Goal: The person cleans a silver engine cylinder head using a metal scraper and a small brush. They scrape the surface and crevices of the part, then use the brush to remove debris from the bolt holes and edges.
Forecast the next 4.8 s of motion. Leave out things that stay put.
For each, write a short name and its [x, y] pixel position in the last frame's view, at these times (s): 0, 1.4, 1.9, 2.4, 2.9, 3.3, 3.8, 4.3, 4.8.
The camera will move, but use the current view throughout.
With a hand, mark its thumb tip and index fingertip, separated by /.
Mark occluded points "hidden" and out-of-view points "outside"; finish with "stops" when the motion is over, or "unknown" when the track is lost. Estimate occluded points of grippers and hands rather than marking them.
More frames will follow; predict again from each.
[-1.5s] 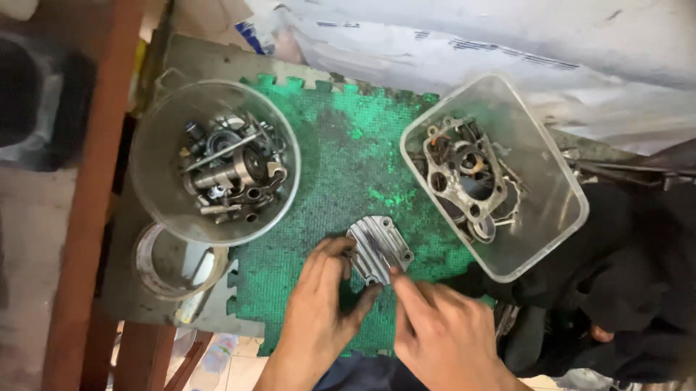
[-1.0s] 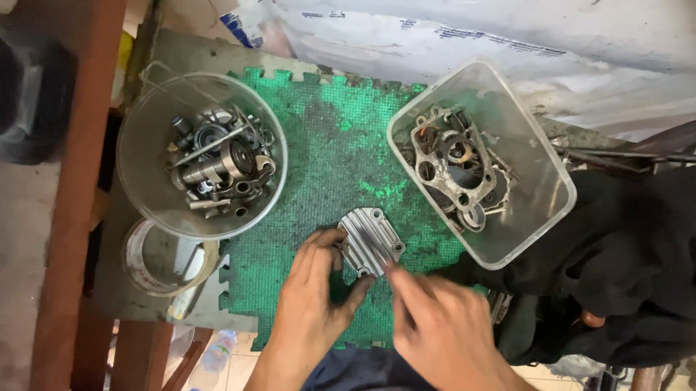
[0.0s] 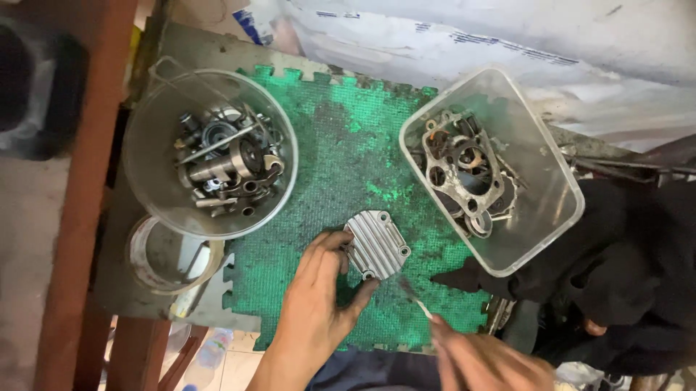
silver finned cylinder head cover: [376, 244] [378, 246] [379, 245] [373, 245] [373, 239] [378, 248] [382, 253] [388, 260] [390, 261]
small metal-handled brush: [422, 307] [400, 294] [399, 289] [381, 250] [363, 228] [436, 320] [451, 318] [438, 308] [422, 306]
left hand: [372, 285]/[345, 263] [374, 289]/[342, 264] [373, 288]/[346, 258] [371, 289]/[336, 249] [360, 294]/[339, 245] [373, 293]/[345, 246] [385, 291]/[370, 234] [400, 307]/[358, 244] [395, 302]/[376, 228]
right hand: [450, 340]/[445, 321] [418, 327]/[408, 302] [419, 328]/[406, 294] [396, 290]/[386, 262] [382, 276]/[372, 243] [453, 350]/[451, 327] [458, 330]/[469, 318] [440, 320]/[452, 303] [436, 325]/[441, 307]

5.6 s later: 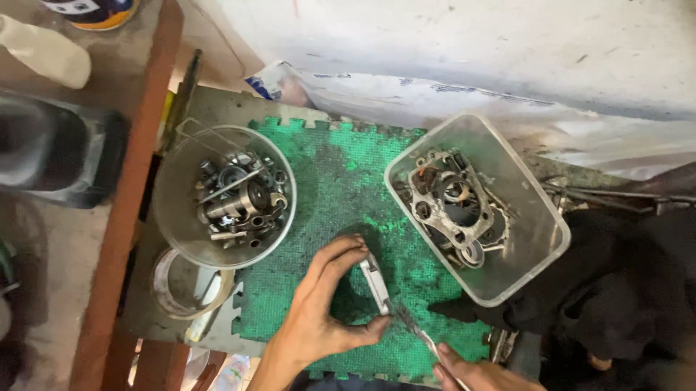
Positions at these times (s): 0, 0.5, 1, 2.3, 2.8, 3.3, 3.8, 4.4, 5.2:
silver finned cylinder head cover: [375, 280] [357, 285] [360, 291] [317, 328] [306, 330] [372, 341] [356, 347] [363, 347] [310, 309]
small metal-handled brush: [428, 342] [432, 320] [411, 337] [407, 310] [397, 304] [411, 295] stops
left hand: [382, 322]/[363, 253] [370, 319]/[340, 245] [376, 322]/[349, 252] [277, 368]/[327, 258] [262, 378]/[319, 257] [376, 353]/[391, 315] [325, 366]/[367, 304] [322, 361]/[381, 295] [252, 317]/[350, 264]
right hand: [427, 348]/[423, 331] [433, 334]/[440, 321] [420, 362]/[427, 341] [421, 326]/[421, 309] [407, 324]/[413, 304] unknown

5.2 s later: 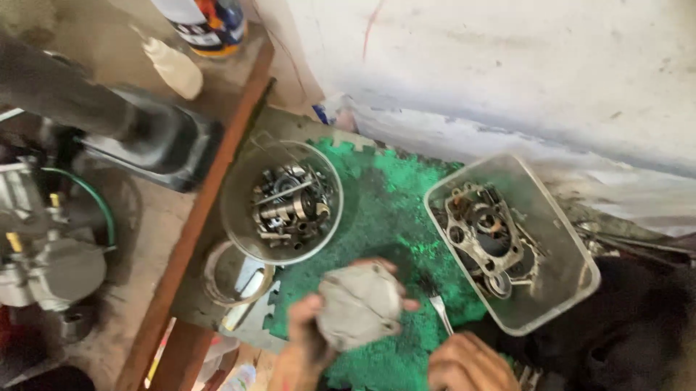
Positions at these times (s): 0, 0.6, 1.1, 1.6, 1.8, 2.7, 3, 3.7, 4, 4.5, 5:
silver finned cylinder head cover: [360, 305] [373, 334] [386, 349] [366, 337] [374, 336] [375, 301] [380, 309] [371, 314] [371, 309] [373, 312] [366, 313]
small metal-handled brush: [440, 311] [440, 311] [440, 311] [440, 311] [440, 311] [446, 315] [444, 314] [442, 308] [449, 326] stops
left hand: [317, 301]/[394, 274] [356, 372]/[388, 279] [378, 347]/[399, 300] [325, 357]/[380, 280] [336, 356]/[388, 282] [350, 292]/[355, 260] [354, 305]/[359, 271] [386, 314]/[366, 275] [395, 317]/[365, 284] [384, 309]/[365, 282] [383, 317]/[361, 289]
right hand: [426, 381]/[439, 374] [415, 359]/[423, 342] [423, 347]/[425, 335] [436, 376]/[445, 363] [439, 354]/[448, 332] [456, 345]/[458, 341] [453, 343]/[459, 338] [439, 346]/[443, 332] [426, 351]/[429, 330] stops

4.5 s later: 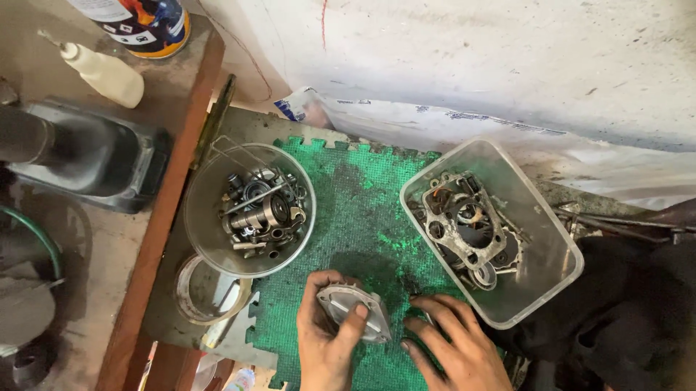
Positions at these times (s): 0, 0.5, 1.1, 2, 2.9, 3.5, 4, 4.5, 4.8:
silver finned cylinder head cover: [353, 312] [347, 313] [365, 316] [413, 316] [377, 324] [353, 317] [359, 337] [355, 333] [353, 329]
rectangular clear plastic tub of gaskets and parts: [490, 232] [490, 232] [490, 232] [490, 232] [490, 232] [490, 232] [504, 227] [469, 203] [471, 205]
black cloth: [620, 310] [620, 310] [620, 310] [620, 310] [637, 296] [623, 303] stops
left hand: [364, 308]/[344, 281] [365, 316]/[340, 288] [383, 315]/[360, 288] [420, 323]/[410, 282] [393, 318]/[373, 278] [379, 317]/[351, 293] [379, 336]/[359, 309] [371, 335]/[354, 309] [368, 325]/[350, 302]
right hand: [407, 347]/[410, 325] [409, 346]/[412, 327] [557, 316]/[580, 279] [487, 378]/[488, 362] [542, 343]/[541, 340] [439, 349]/[439, 333] [478, 300]/[482, 279] [490, 285]/[479, 262] [474, 293]/[476, 268]

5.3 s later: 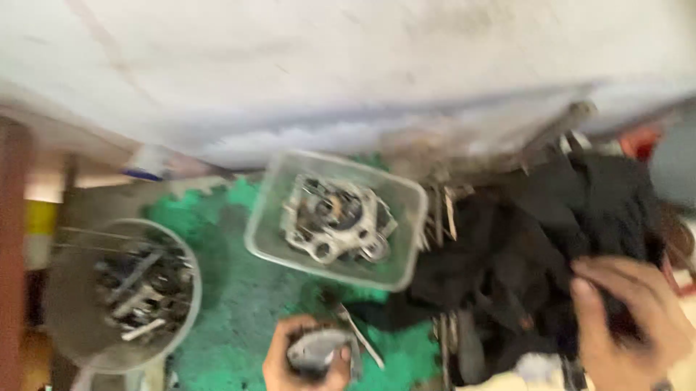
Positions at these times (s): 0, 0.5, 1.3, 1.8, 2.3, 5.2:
silver finned cylinder head cover: [323, 352] [365, 344] [366, 359] [338, 368] [307, 373] [288, 318]
left hand: [341, 347]/[316, 328] [391, 346]/[371, 316] [382, 369]/[355, 331] outside outside/[252, 384] unknown
right hand: [585, 281]/[591, 282] [603, 307]/[615, 312] [460, 354]/[481, 320] [355, 373]/[357, 344] [333, 365]/[331, 347] [300, 353]/[287, 311]

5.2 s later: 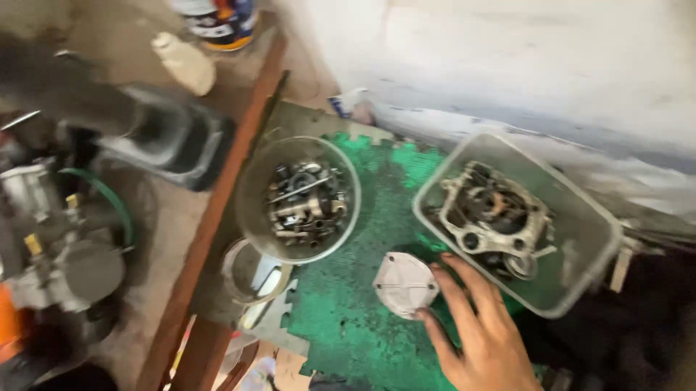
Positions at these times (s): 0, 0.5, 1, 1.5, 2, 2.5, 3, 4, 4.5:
folding metal feeler gauge set (scraper): hidden [422, 297] [458, 297] [480, 321] [465, 310] [453, 314] [473, 345] [476, 362] hidden
right hand: [429, 314]/[436, 271] [487, 344]/[476, 328] [504, 335]/[503, 317] [501, 327]/[498, 309] [505, 331]/[502, 291] [506, 355]/[507, 309] [502, 361]/[506, 346] [571, 388]/[581, 377] outside

